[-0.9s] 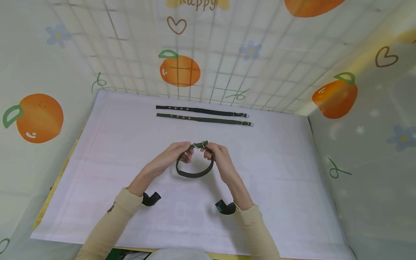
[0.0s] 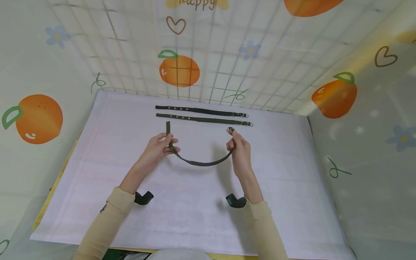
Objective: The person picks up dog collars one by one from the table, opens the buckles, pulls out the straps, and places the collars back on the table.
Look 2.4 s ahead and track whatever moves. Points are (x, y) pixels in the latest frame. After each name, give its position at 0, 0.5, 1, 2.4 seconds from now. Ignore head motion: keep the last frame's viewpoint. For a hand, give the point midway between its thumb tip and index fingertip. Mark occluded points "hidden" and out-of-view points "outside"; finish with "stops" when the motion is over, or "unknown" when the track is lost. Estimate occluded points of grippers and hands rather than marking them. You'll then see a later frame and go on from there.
dark green dog collar: (202, 164) (202, 138) (204, 131) hidden
left hand: (188, 137) (175, 128) (178, 126) unknown
right hand: (242, 132) (261, 131) (262, 128) unknown

